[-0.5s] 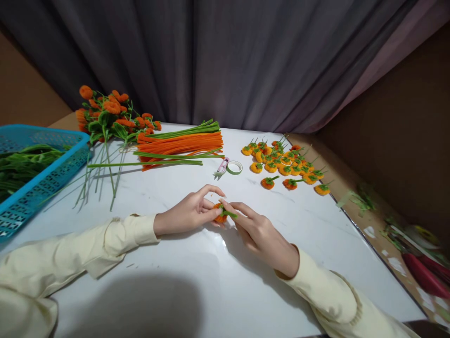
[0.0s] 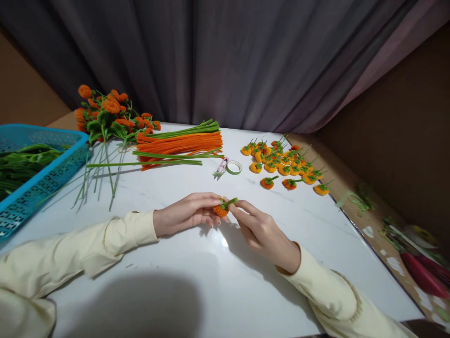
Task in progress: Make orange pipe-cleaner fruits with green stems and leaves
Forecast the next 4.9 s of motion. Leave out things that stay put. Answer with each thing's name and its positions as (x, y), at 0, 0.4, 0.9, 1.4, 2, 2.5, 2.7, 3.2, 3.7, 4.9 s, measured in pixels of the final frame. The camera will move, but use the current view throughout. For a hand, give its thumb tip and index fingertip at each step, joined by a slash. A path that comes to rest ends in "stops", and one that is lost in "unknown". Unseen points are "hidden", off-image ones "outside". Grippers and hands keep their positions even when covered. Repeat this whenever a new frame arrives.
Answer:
orange pipe-cleaner fruit with green stem: (221, 209) (219, 209) (213, 198) (218, 213) (219, 213) (219, 220) (219, 217) stops
left hand: (223, 202)/(228, 205) (223, 201)/(228, 206) (216, 191)/(217, 196) (221, 205)/(223, 214) (222, 208)/(224, 219) (220, 213)/(225, 224) (220, 210)/(221, 221) (221, 211)/(222, 222) (222, 210)/(225, 223) (221, 210)/(228, 219)
right hand: (243, 221)/(222, 209) (238, 216)/(219, 205) (239, 205)/(232, 204) (235, 218)/(226, 210) (236, 215)/(223, 210) (233, 215)/(224, 216) (230, 215)/(223, 213) (228, 216)/(227, 210) (230, 217)/(223, 215) (236, 212)/(226, 210)

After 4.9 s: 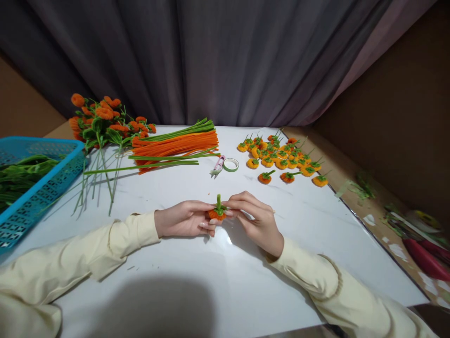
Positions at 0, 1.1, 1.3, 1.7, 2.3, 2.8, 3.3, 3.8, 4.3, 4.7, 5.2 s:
left hand: (217, 208)/(225, 216) (220, 208)/(222, 215) (220, 210)/(226, 217) (221, 212)/(226, 217) (217, 204)/(217, 210) (214, 209)/(217, 219) (217, 203)/(216, 213) (220, 202)/(219, 208) (223, 211)/(227, 200) (223, 221)/(228, 211) (221, 225)/(225, 215)
right hand: (232, 209)/(221, 207) (232, 221)/(221, 219) (238, 214)/(222, 216) (231, 208)/(228, 215) (237, 212)/(224, 215) (232, 213)/(226, 223) (226, 204)/(229, 210) (225, 207)/(223, 210) (226, 207)/(231, 203) (227, 206)/(231, 213) (228, 210)/(232, 218)

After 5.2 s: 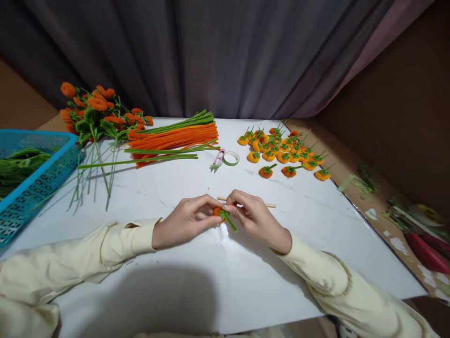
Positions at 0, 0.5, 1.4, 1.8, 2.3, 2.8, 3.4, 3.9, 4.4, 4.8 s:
orange pipe-cleaner fruit with green stem: (221, 214) (223, 213) (216, 214) (215, 217) (214, 228) (215, 227) (215, 228) (216, 226) (218, 229) (219, 232)
red-handled pliers: (425, 247) (425, 247) (440, 250) (384, 254) (258, 265) (255, 262) (251, 258) (252, 255) stops
left hand: (221, 220)/(225, 210) (218, 205)/(229, 206) (220, 204)/(225, 209) (219, 207)/(226, 214) (220, 217)/(227, 231) (224, 216)/(226, 230) (225, 217)/(223, 233) (223, 214)/(226, 230) (226, 215)/(227, 229) (228, 218)/(231, 232)
right hand: (228, 204)/(232, 213) (227, 201)/(233, 211) (415, 242)/(440, 242) unknown

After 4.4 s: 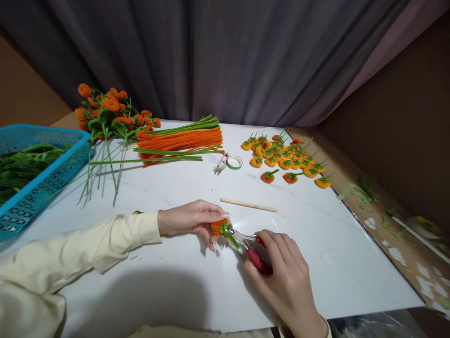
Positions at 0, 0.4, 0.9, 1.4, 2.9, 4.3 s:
orange pipe-cleaner fruit with green stem: (221, 228) (223, 231) (222, 233) (222, 233) (222, 236) (222, 214)
red-handled pliers: (253, 250) (253, 250) (253, 254) (252, 254) (253, 255) (252, 220)
left hand: (230, 215)/(230, 229) (232, 218)/(234, 231) (232, 221)/(232, 235) (233, 219)/(232, 235) (232, 223)/(229, 232) (227, 202)/(230, 209)
right hand: (255, 251)/(254, 237) (253, 247)/(253, 243) (254, 249)/(253, 249) (256, 251)/(252, 249) (259, 253)/(252, 249) (258, 212)/(254, 220)

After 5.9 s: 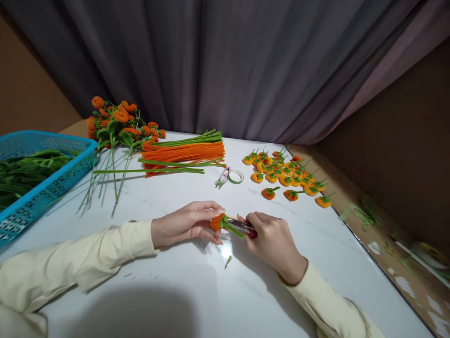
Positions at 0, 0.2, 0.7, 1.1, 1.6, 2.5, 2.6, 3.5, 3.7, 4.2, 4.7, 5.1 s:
orange pipe-cleaner fruit with green stem: (219, 223) (218, 221) (219, 225) (219, 225) (219, 226) (218, 224) (218, 225) (218, 230) (218, 229) (221, 228) (225, 226) (218, 233)
red-handled pliers: (248, 228) (247, 227) (247, 232) (248, 232) (246, 231) (254, 228) (274, 220) (357, 233) (359, 237) stops
left hand: (224, 212)/(224, 217) (224, 209)/(224, 214) (225, 213)/(226, 221) (226, 214)/(227, 220) (222, 214)/(230, 219) (221, 214)/(224, 214) (221, 216)/(226, 215) (221, 217)/(231, 223) (221, 216)/(224, 218) (217, 222)/(226, 221) (221, 223)/(225, 228) (217, 222)/(219, 232)
right hand: (247, 221)/(250, 231) (249, 227)/(249, 231) (252, 229)/(249, 231) (250, 224)/(251, 233) (252, 232)/(247, 233) (250, 227)/(254, 234) (264, 218)/(275, 229) (332, 213)/(342, 223) (275, 218)/(273, 223) (235, 237)/(232, 242) (242, 243)/(232, 245) (228, 236)/(231, 244)

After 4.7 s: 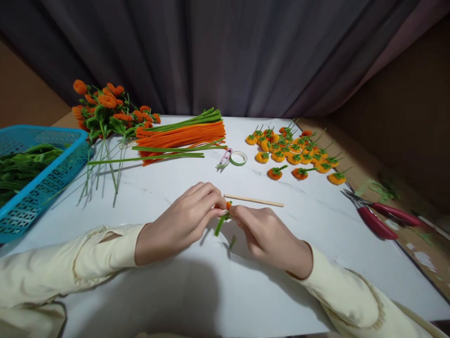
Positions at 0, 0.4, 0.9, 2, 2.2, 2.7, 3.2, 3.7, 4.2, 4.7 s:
orange pipe-cleaner fruit with green stem: (226, 210) (220, 218) (219, 211) (222, 206) (223, 209) (225, 201) (219, 199) (217, 205) (215, 206) (216, 210)
left hand: (222, 208)/(227, 213) (218, 207)/(221, 216) (217, 202)/(217, 206) (222, 200)/(223, 202) (222, 202)/(221, 207) (222, 194)/(228, 197) (216, 206)/(224, 190) (221, 217)/(227, 198) (222, 216)/(226, 199) (221, 220)/(226, 202)
right hand: (246, 226)/(235, 229) (231, 220)/(234, 228) (230, 203)/(231, 210) (228, 209)/(226, 202) (228, 208)/(227, 204) (239, 204)/(230, 201) (235, 211)/(228, 204) (233, 215)/(225, 208) stops

